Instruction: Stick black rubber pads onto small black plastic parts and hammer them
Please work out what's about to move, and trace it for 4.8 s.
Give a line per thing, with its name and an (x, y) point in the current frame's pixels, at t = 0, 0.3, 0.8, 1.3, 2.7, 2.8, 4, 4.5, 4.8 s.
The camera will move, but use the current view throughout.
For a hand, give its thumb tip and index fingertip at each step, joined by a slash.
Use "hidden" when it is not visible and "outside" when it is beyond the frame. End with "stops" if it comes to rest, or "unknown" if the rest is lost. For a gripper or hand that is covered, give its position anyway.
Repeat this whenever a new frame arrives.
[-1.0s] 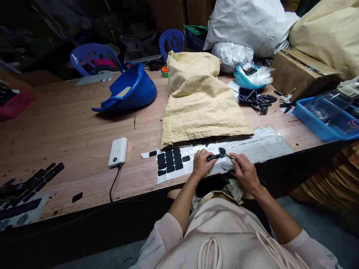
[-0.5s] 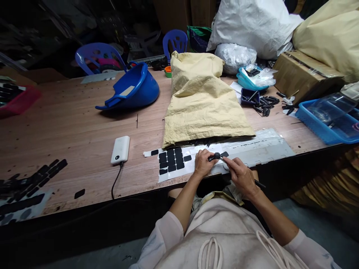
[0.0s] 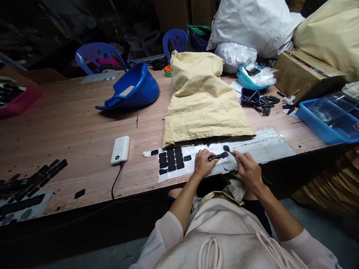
small hammer with black handle: (245, 164) (253, 153) (251, 152) (252, 152) (252, 152) (251, 152) (239, 167) (253, 159) (256, 153)
left hand: (216, 160)/(216, 157) (215, 161)/(215, 157) (215, 157)/(215, 156) (215, 188)/(216, 188) (211, 162)/(211, 159) stops
right hand: (237, 158)/(232, 151) (244, 148)/(240, 145) (243, 148)/(240, 144) (242, 148)/(240, 144) (242, 147)/(240, 144) (242, 147)/(241, 144) (233, 164)/(224, 156) (244, 153)/(240, 146) (247, 148)/(244, 143)

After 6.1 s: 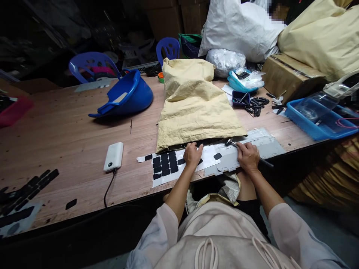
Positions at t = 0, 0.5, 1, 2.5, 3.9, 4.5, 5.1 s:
left hand: (201, 144)/(199, 144) (204, 162)/(204, 160) (206, 162)/(206, 158) (206, 161)/(206, 160) (207, 155)/(205, 154) (205, 148)/(202, 154) (205, 150)/(203, 155)
right hand: (239, 148)/(236, 143) (239, 148)/(236, 143) (239, 147)/(237, 144) (237, 153)/(234, 147) (238, 148)/(236, 145) (265, 126)/(275, 117) unknown

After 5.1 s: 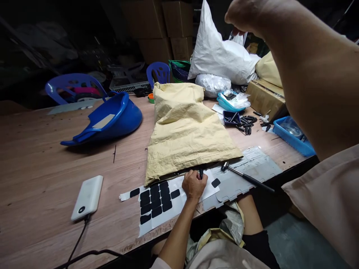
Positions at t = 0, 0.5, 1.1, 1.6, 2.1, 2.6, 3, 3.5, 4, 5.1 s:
small hammer with black handle: (247, 177) (247, 177) (245, 176) (247, 178) (237, 204) (237, 204) (254, 181) (250, 168) stops
slim black plastic part: (201, 173) (201, 175) (204, 181) (209, 184) (206, 185) (205, 185) (207, 184) (215, 200) hidden hidden
left hand: (200, 175)/(199, 181) (200, 176)/(198, 182) (203, 184)/(201, 189) (209, 187)/(208, 184) (208, 187)/(208, 185) (208, 187)/(208, 185) (207, 187)/(207, 185) (214, 204)/(214, 200) (211, 221)/(209, 228) (188, 172)/(187, 169)

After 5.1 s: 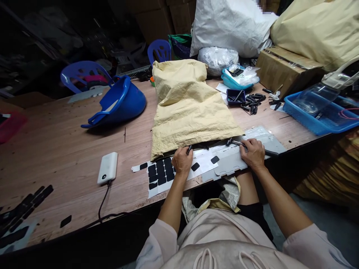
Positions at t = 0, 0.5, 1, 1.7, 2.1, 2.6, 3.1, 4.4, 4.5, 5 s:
small hammer with black handle: (251, 147) (251, 147) (252, 147) (251, 156) (231, 169) (227, 171) (243, 162) (249, 151) stops
slim black plastic part: (188, 150) (202, 159) (205, 160) (205, 161) (203, 161) (202, 161) (205, 161) hidden hidden hidden
left hand: (190, 150)/(189, 148) (199, 164)/(200, 160) (203, 163)/(202, 159) (203, 163)/(203, 160) (204, 163)/(205, 159) (205, 163)/(205, 159) (204, 163)/(204, 160) (211, 195)/(212, 192) (209, 194)/(209, 192) (215, 191)/(216, 187)
right hand: (241, 145)/(240, 142) (241, 145)/(241, 142) (241, 146)/(241, 141) (238, 149)/(237, 146) (220, 165)/(214, 158) (218, 166)/(210, 158) (232, 155)/(227, 147) (237, 147)/(235, 143) stops

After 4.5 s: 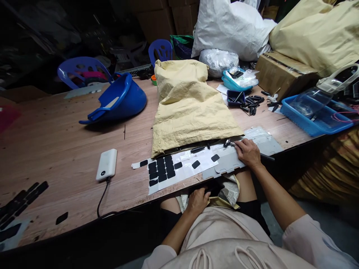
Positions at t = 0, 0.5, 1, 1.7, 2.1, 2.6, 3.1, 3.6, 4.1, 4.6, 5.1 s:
slim black plastic part: (197, 149) (197, 149) (198, 149) (205, 159) stops
left hand: (208, 193)/(208, 191) (214, 189)/(215, 186) (196, 152)/(196, 149) (204, 162)/(203, 159) stops

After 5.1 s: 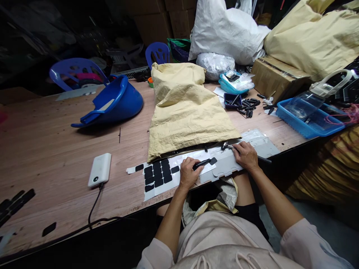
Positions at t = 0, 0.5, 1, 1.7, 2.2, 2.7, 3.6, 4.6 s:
small hammer with black handle: (245, 153) (245, 153) (245, 153) (245, 161) (225, 175) (227, 174) (247, 149) (247, 149)
right hand: (234, 149)/(232, 146) (234, 149)/(232, 146) (234, 148)/(232, 146) (234, 154)/(230, 150) (214, 169)/(206, 162) (217, 168)/(209, 161) (235, 148)/(230, 145) (235, 148)/(231, 145)

